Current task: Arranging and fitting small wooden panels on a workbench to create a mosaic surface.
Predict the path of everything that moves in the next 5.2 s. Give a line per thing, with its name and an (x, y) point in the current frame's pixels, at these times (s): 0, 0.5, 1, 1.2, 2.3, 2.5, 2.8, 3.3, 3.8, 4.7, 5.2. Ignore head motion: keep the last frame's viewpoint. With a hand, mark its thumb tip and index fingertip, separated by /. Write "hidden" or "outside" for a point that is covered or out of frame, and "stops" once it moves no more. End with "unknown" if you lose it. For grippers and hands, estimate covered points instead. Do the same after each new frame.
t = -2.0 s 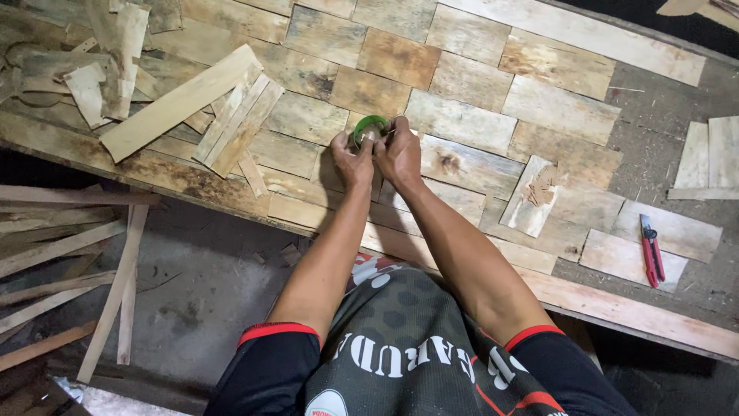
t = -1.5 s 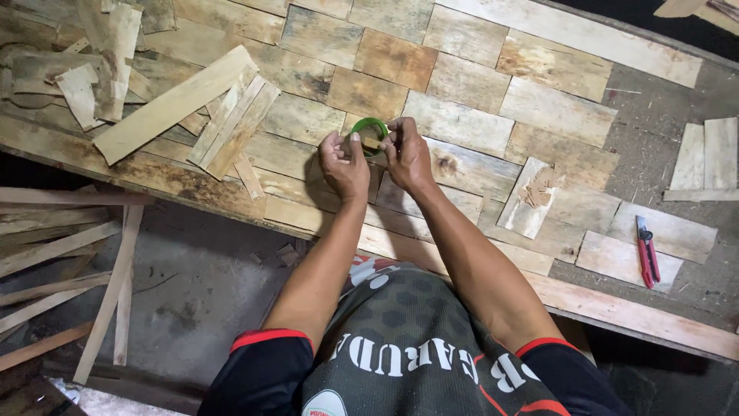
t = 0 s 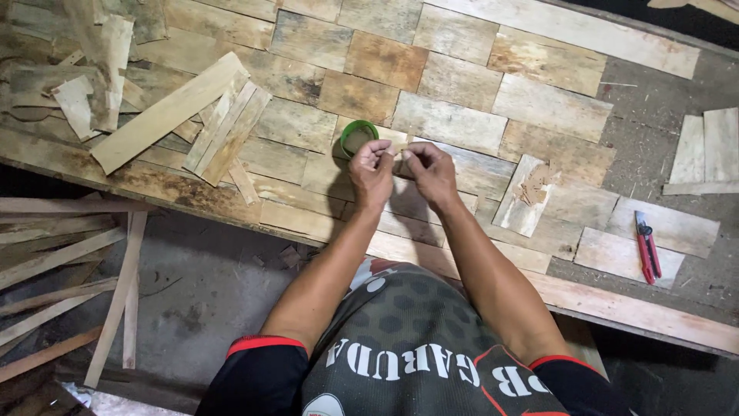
small brown tape strip: (398, 154) (453, 154) (498, 127) (495, 123) (492, 120) (490, 121) (490, 120) (491, 101) stops
left hand: (389, 148)/(387, 142) (445, 157)/(444, 154) (482, 160)/(481, 141) (487, 160)/(485, 138) (485, 163)/(487, 135) (486, 165)/(486, 137) (484, 166)/(486, 138) (476, 155)/(482, 133) (494, 180)/(500, 155) (489, 182)/(501, 153) (452, 215)/(456, 201)
right hand: (405, 155)/(405, 151) (462, 152)/(462, 153) (505, 119)/(507, 122) (500, 117)/(500, 118) (491, 112)/(502, 108) (489, 111)/(503, 108) (487, 117)/(505, 108) (516, 124)/(522, 112) (584, 185)/(600, 168) (580, 189)/(601, 169) (566, 212)/(576, 202)

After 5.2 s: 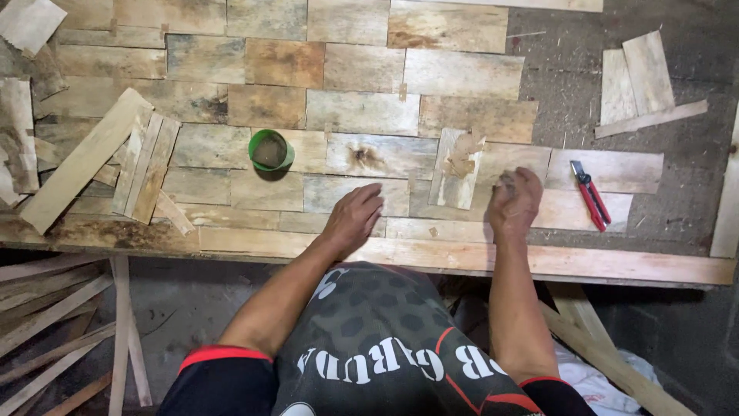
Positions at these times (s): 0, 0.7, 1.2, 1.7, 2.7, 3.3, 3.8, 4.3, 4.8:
small brown tape strip: hidden hidden hidden (456, 180) (276, 158) (277, 147) (273, 152) (269, 145) (267, 145)
left hand: (381, 213)/(382, 198) (347, 239)/(343, 234) (342, 240)/(340, 235) (344, 226)/(342, 219) (273, 157)/(276, 156) (283, 143)/(260, 137) (256, 143)/(241, 133) (265, 142)/(249, 126) (263, 145)/(243, 130)
right hand: (502, 185)/(510, 173) (449, 184)/(451, 175) (446, 186)/(446, 181) (463, 171)/(466, 171) (278, 158)/(284, 159) (273, 152)/(286, 159) (284, 153)/(289, 158) (273, 157)/(271, 134) (283, 175)/(269, 141)

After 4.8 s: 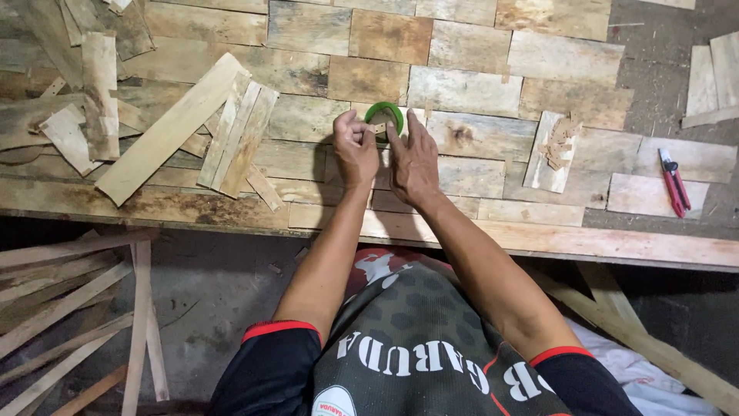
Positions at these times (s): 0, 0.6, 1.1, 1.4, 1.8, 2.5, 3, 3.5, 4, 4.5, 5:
small brown tape strip: (378, 128) (432, 174) (519, 212) (508, 213) (508, 213) (504, 213) (503, 214) (502, 218) (510, 222) stops
left hand: (373, 127)/(356, 111) (414, 169)/(413, 164) (480, 228)/(478, 218) (480, 242)/(483, 218) (476, 237)/(485, 216) (471, 236)/(487, 213) (473, 237)/(487, 214) (468, 240)/(486, 213) (469, 242)/(478, 222) (474, 240)/(482, 216) (479, 253)/(485, 225)
right hand: (396, 159)/(391, 122) (431, 174)/(430, 174) (517, 200)/(516, 202) (501, 195)/(504, 196) (496, 193)/(499, 192) (494, 196)/(499, 196) (491, 195)/(503, 194) (488, 200)/(504, 196) (489, 216)/(503, 201) (576, 188)/(575, 182) (575, 188)/(581, 176)

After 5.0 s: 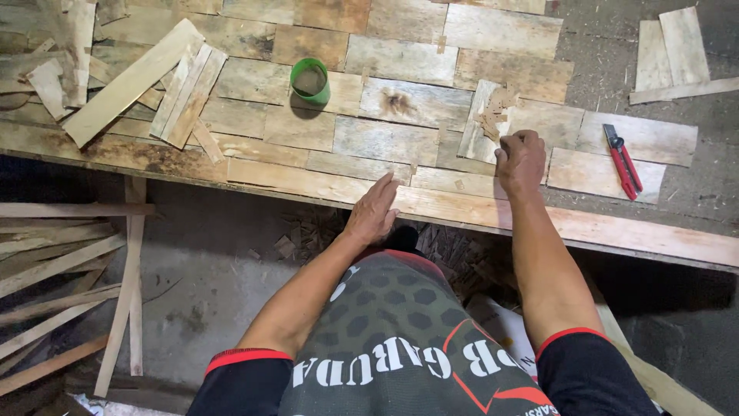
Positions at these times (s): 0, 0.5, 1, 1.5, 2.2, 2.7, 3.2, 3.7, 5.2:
small brown tape strip: hidden hidden hidden hidden (469, 165) (397, 138) (337, 117) (298, 98) (306, 94)
left hand: (397, 211)/(399, 181) (401, 213)/(401, 184) (404, 214)/(404, 185) (407, 208)/(406, 179) (416, 186)/(412, 171) (394, 132)/(396, 130) (328, 109)/(330, 107) (290, 96)/(291, 95) (301, 95)/(283, 75)
right hand: (498, 153)/(502, 140) (486, 151)/(496, 148) (484, 151)/(487, 149) (489, 155)/(491, 154) (474, 167)/(474, 159) (406, 140)/(403, 131) (340, 114)/(342, 116) (303, 96)/(306, 98) (307, 94)/(312, 74)

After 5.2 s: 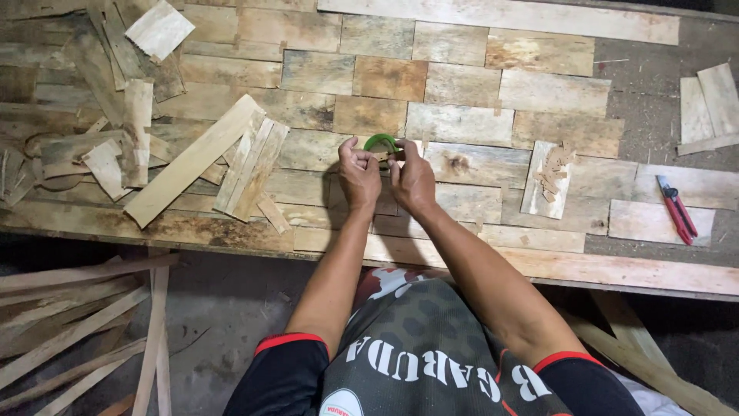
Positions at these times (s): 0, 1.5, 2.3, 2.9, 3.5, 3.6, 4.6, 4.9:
small brown tape strip: (380, 156) (398, 184) (444, 191) (507, 189) (535, 185) (536, 183) (529, 161) (528, 161)
pale veneer piece with a pile of tape strips: (547, 179) (557, 176) (594, 185) (610, 196) (598, 198) stops
left hand: (375, 157)/(357, 138) (398, 182)/(389, 175) (439, 191)/(433, 184) (505, 192)/(500, 186) (530, 187)/(525, 184) (528, 186)/(523, 183) (528, 193)/(531, 183) (527, 193)/(530, 185)
right hand: (391, 163)/(397, 144) (536, 201)/(599, 191) (577, 212)/(640, 200) (591, 217)/(652, 207) (547, 184)/(544, 182) (548, 182)/(546, 181) (530, 153)/(531, 152) (529, 154)/(531, 153)

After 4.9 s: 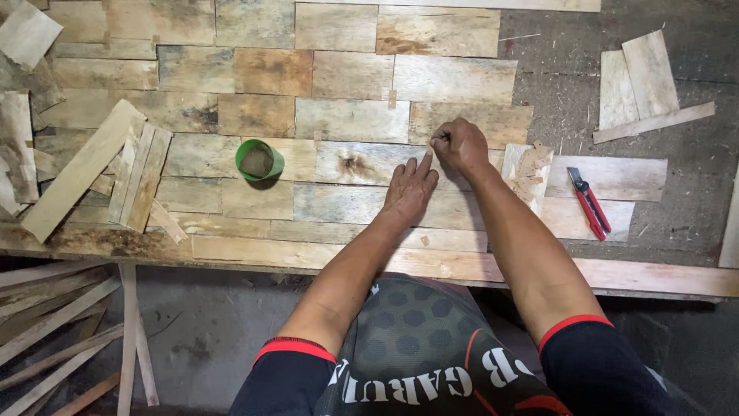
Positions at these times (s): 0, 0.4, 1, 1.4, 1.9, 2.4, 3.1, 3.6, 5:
left hand: (426, 188)/(430, 179) (424, 191)/(430, 179) (423, 192)/(429, 180) (420, 192)/(430, 181) (422, 185)/(434, 170) (412, 202)/(418, 181) (398, 215)/(401, 192) (396, 221)/(401, 198) (289, 177)/(288, 175)
right hand: (432, 142)/(437, 140) (432, 141)/(443, 137) (428, 144)/(444, 138) (430, 159)/(440, 141) (519, 208)/(524, 195) (528, 218)/(538, 209) (533, 223)/(541, 216) (526, 215)/(530, 210) (290, 182)/(290, 176)

